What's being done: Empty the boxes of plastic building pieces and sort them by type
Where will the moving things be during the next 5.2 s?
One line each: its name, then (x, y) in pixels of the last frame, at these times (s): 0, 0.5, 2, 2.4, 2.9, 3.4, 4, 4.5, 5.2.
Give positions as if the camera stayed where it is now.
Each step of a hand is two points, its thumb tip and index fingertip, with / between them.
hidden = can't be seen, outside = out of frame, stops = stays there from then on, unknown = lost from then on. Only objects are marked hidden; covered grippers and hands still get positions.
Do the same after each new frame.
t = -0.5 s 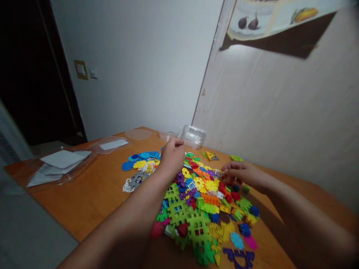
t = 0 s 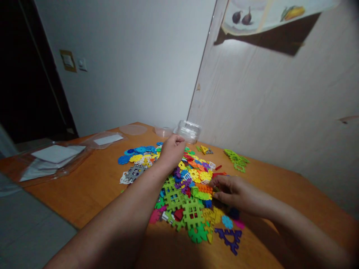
green lattice square: (193, 214) (193, 214) hidden (233, 164) (240, 162) (238, 160) stops
small red cube piece: hidden hidden (227, 186) (227, 186) (227, 186) (227, 186) (227, 177) (253, 184) hidden
small blue cube piece: (243, 197) (243, 197) (243, 197) (243, 197) (243, 197) (243, 197) (243, 197) (243, 197) (255, 179)
left hand: (185, 144)/(185, 143) (186, 144)/(186, 144) (188, 145)/(187, 146) (187, 145)/(187, 147) (187, 145)/(187, 147) (188, 146)/(188, 149) (190, 147)/(189, 150) (192, 147)/(191, 150) (196, 148)/(193, 151)
right hand: (216, 197)/(211, 193) (198, 231)/(190, 199) unknown

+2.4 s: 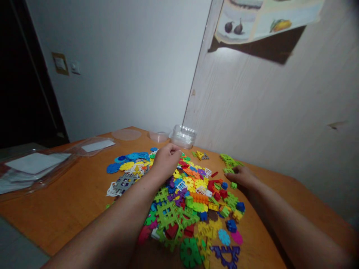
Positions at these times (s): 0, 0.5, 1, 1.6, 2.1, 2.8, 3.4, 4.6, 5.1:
small green cube piece: (234, 185) (234, 185) (234, 185) (234, 185) (234, 185) (234, 185) (234, 185) (250, 193) (250, 193)
green lattice square: (229, 170) (236, 168) (234, 166) stops
small red cube piece: (223, 194) (223, 194) (223, 194) (223, 185) (250, 191) hidden hidden hidden hidden
small blue cube piece: (240, 207) (240, 207) (240, 207) (240, 207) (240, 207) (251, 187) (247, 187) hidden hidden
left hand: (182, 152)/(181, 154) (181, 152)/(182, 154) (183, 153)/(182, 156) (184, 154)/(184, 157) (187, 154)/(186, 158) (190, 155)/(188, 158) (191, 157)/(188, 161) (194, 161)/(191, 164) (196, 165)/(193, 167)
right hand: (225, 175)/(231, 175) (239, 166)/(241, 165) (236, 171)/(238, 174) (224, 192)/(225, 189) (249, 191)/(256, 193) (249, 191)/(252, 191) (249, 187)/(245, 182) (250, 197)/(250, 199) (234, 186)/(229, 179)

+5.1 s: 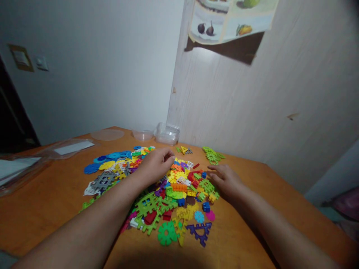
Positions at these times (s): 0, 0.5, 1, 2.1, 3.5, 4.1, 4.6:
small blue cube piece: (204, 176) (221, 164) (224, 182) (226, 186) stops
green lattice square: (206, 185) (206, 185) (206, 185) (213, 173) (212, 158) stops
small yellow cube piece: (212, 198) (212, 198) (212, 198) (212, 198) (214, 199) (236, 182) (233, 189)
left hand: (174, 158)/(173, 161) (187, 194)/(189, 188) (179, 186)/(178, 184) (182, 183)/(175, 182) (179, 186)/(176, 184) stops
right hand: (212, 175)/(208, 169) (221, 166)/(217, 162) (226, 186)/(228, 184) (216, 176)/(217, 172) (219, 205)/(216, 198) (235, 187)/(238, 183) (232, 189)/(236, 187)

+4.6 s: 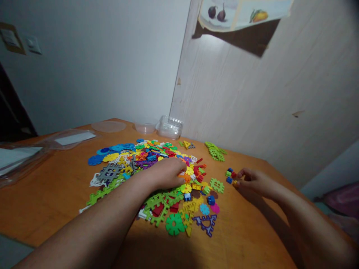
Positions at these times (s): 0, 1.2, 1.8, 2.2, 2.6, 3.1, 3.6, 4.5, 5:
small blue cube piece: (211, 200) (239, 179) (239, 181) stops
small red cube piece: (200, 178) (200, 178) (200, 178) (196, 172) (194, 166) (227, 168) hidden hidden hidden
small red cube piece: hidden hidden hidden hidden hidden (201, 178) (201, 178) (225, 177) (223, 176)
left hand: (183, 179)/(182, 178) (185, 175)/(183, 174) (183, 173)/(180, 174) (184, 175)/(180, 175) (185, 175)/(186, 173) (182, 172)/(182, 171) (179, 168)/(179, 169) (139, 123)/(140, 123) (118, 123)/(121, 128)
right hand: (235, 184)/(238, 182) (240, 178)/(244, 183) (212, 175)/(209, 173) (199, 176)/(192, 169) (196, 171)/(194, 161) (227, 170)/(225, 164) (211, 174)/(211, 175) (227, 173)/(233, 177) (214, 170)/(215, 169)

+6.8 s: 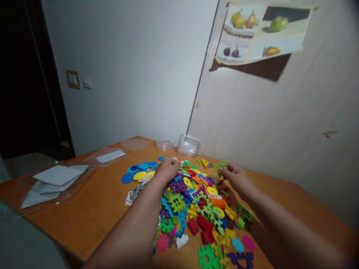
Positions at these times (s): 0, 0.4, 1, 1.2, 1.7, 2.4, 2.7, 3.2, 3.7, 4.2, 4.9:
green lattice square: (222, 168) (243, 168) (240, 173) (236, 172) (236, 173) hidden hidden hidden hidden hidden hidden
green lattice square: (211, 211) (211, 211) (211, 211) (211, 211) (209, 214) (235, 171) (239, 173) (238, 173) stops
green triangle piece: hidden (218, 220) (218, 220) (218, 220) (218, 220) (218, 220) (218, 220) (218, 220) (218, 220) (215, 215) (204, 164)
left hand: (181, 163)/(176, 171) (181, 163)/(177, 171) (178, 165)/(175, 172) (179, 166)/(175, 175) (184, 165)/(179, 175) (183, 164)/(180, 170) (182, 164)/(179, 169) (185, 166)/(182, 169) (189, 176)/(187, 177) (187, 162)/(187, 166) (164, 152)/(164, 154)
right hand: (220, 168)/(221, 171) (244, 165)/(244, 168) (241, 169)/(242, 172) (235, 167)/(236, 171) (205, 202)/(214, 201) (236, 165)/(240, 169) (244, 170)/(246, 173) (241, 169)/(242, 173) (218, 215)/(223, 210) (215, 213)/(223, 211) (208, 163)/(209, 163)

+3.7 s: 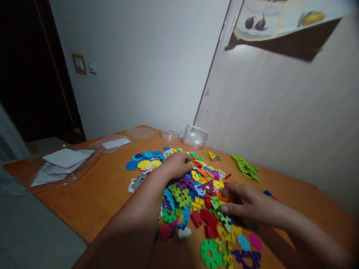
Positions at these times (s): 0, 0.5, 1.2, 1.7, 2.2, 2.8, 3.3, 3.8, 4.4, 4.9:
green triangle piece: (224, 216) (220, 209) (210, 156) stops
purple triangle piece: hidden hidden (188, 186) (188, 186) (188, 187) (216, 149) (220, 159) stops
left hand: (194, 167)/(192, 167) (192, 153)/(192, 157) (168, 141)/(169, 143) unknown
right hand: (223, 209)/(228, 204) (220, 207)/(229, 205) (215, 155)/(216, 155) (204, 155)/(206, 157) (191, 194)/(189, 184) (219, 152)/(220, 157) (219, 157)/(220, 158) (207, 153)/(208, 157) (175, 155)/(178, 156) (165, 155)/(161, 154)

